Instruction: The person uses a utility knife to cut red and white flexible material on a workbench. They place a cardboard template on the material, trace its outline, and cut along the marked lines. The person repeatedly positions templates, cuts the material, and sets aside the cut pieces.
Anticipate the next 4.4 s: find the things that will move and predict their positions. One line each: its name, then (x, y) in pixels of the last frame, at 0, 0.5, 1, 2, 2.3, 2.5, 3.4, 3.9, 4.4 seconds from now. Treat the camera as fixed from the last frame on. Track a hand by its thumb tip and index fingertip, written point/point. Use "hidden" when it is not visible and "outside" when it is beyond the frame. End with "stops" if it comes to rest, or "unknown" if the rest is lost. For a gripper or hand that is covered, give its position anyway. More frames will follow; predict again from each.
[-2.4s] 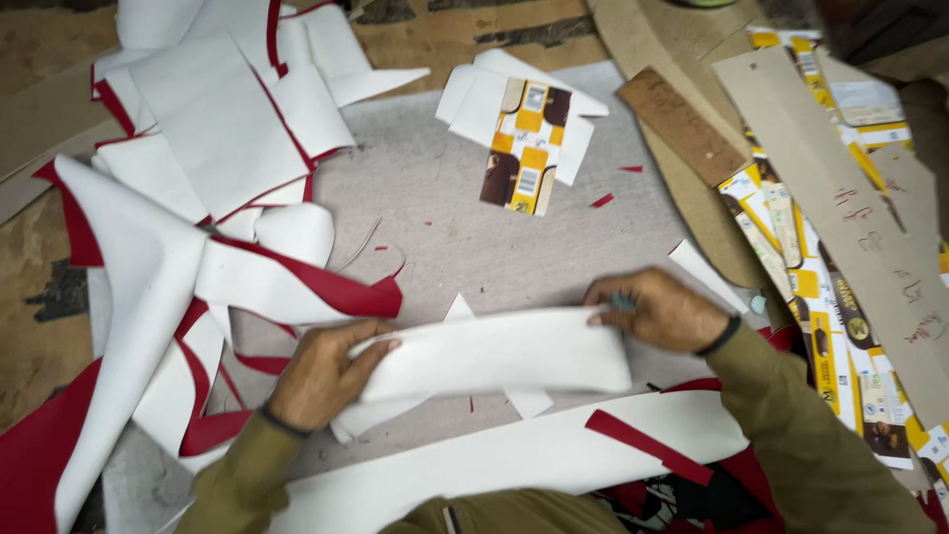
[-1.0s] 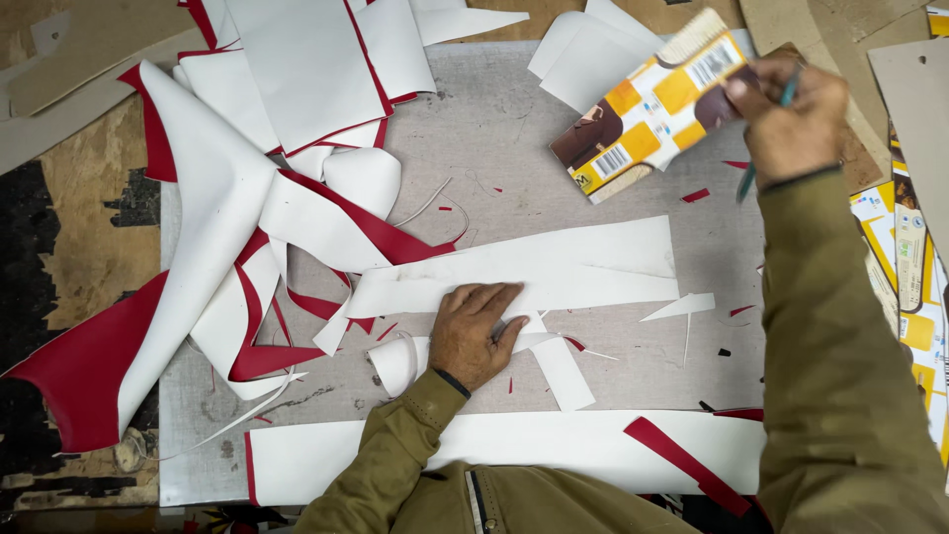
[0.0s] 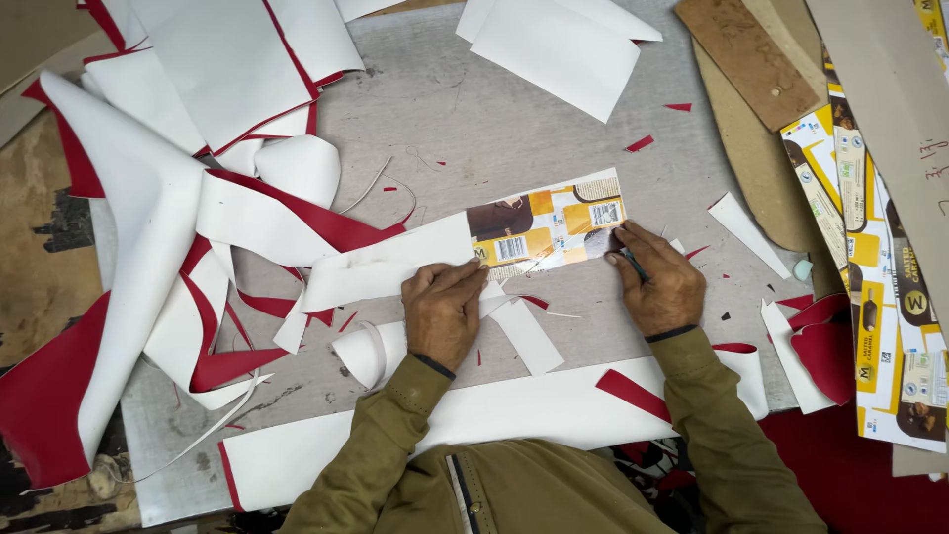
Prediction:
yellow printed cardboard template: (546, 223) (549, 226) (549, 227) (557, 223) (557, 226) (561, 228) (572, 233) (566, 230) (563, 244)
teal utility knife: (630, 260) (609, 266) (606, 270) (604, 269) (616, 277) (473, 324) (394, 256) (558, 207) hidden
wide white and red material strip: (423, 255) (456, 277) stops
left hand: (480, 287)/(486, 271) (480, 287)/(486, 262) (489, 306)/(470, 260) (510, 231)/(540, 213) (541, 225)/(529, 221) (548, 225)/(531, 221) (555, 225)/(539, 220) (519, 260)/(517, 248) (535, 281)/(521, 244)
right hand: (613, 256)/(621, 229) (616, 250)/(623, 229) (613, 251)/(623, 232) (615, 249)/(623, 232) (634, 292)/(634, 266) (540, 335)/(532, 302) (495, 295)/(498, 263) (613, 242)/(605, 223) (498, 210)/(506, 207)

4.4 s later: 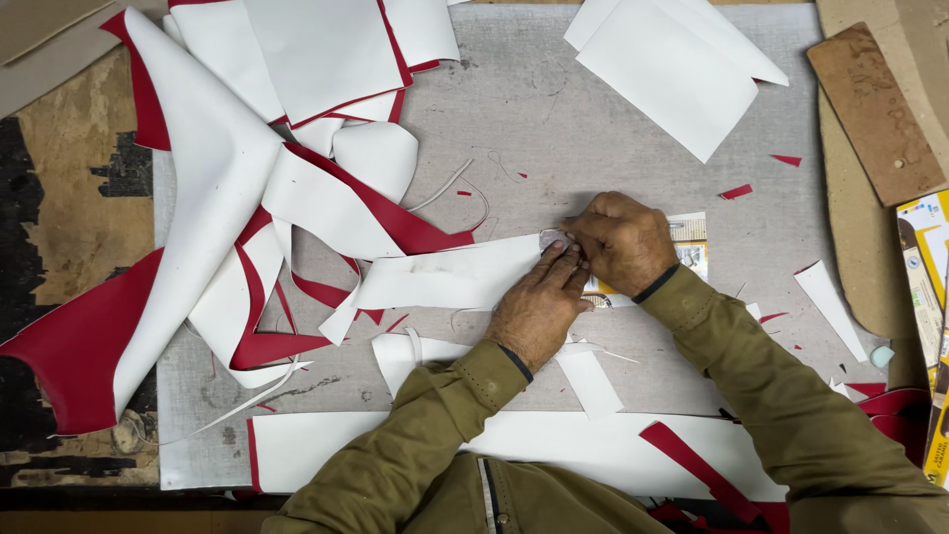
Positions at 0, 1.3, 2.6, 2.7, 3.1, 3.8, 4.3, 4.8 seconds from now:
yellow printed cardboard template: (623, 274) (602, 325) (602, 325) (602, 325) (602, 325) (602, 325) (625, 347) (632, 348)
wide white and red material strip: (452, 276) (451, 273) (504, 281) stops
red and white rectangular piece: hidden (581, 245) (497, 242) (498, 242) (480, 214) (454, 148) (349, 45) (349, 45)
stack of white cut pieces: (672, 71) (672, 71) (699, 39) (695, 41) (656, 35) (499, 150) outside outside
left hand: (591, 310)/(582, 268) (541, 305)/(526, 237) (486, 249)/(442, 196) (500, 239)/(462, 196) (460, 195)/(456, 171) (476, 144)/(461, 103) (502, 209)/(469, 122) (586, 361)/(599, 315)
right hand: (568, 230)/(577, 228) (613, 264)/(618, 228) (679, 41)/outside (679, 43)/outside (667, 32)/outside (568, 316)/(578, 239) (631, 350)/(631, 314) (665, 356)/(668, 290)

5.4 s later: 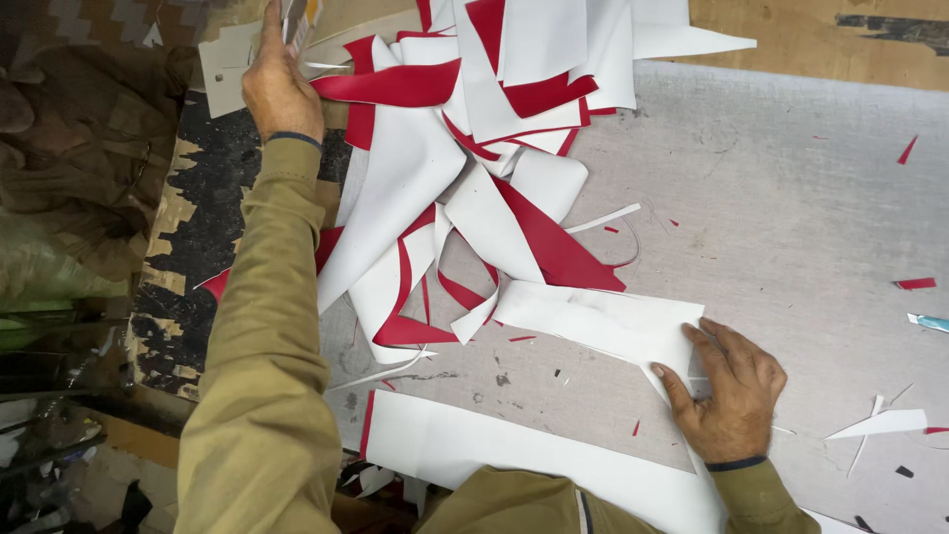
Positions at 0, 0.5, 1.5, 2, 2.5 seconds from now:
yellow printed cardboard template: (301, 22) (349, 65) (349, 65) (349, 65) hidden
wide white and red material strip: (601, 320) (604, 322) (577, 316) (644, 394) (824, 446)
left hand: (294, 50)/outside (351, 107)/(350, 76) (508, 328)/(518, 286) (475, 369)/(482, 356) (784, 520)/(792, 382)
right hand: (658, 372)/(693, 334) (655, 369)/(691, 331) (761, 488)/(758, 430) (719, 403)/(720, 395) (844, 433)/(845, 414)

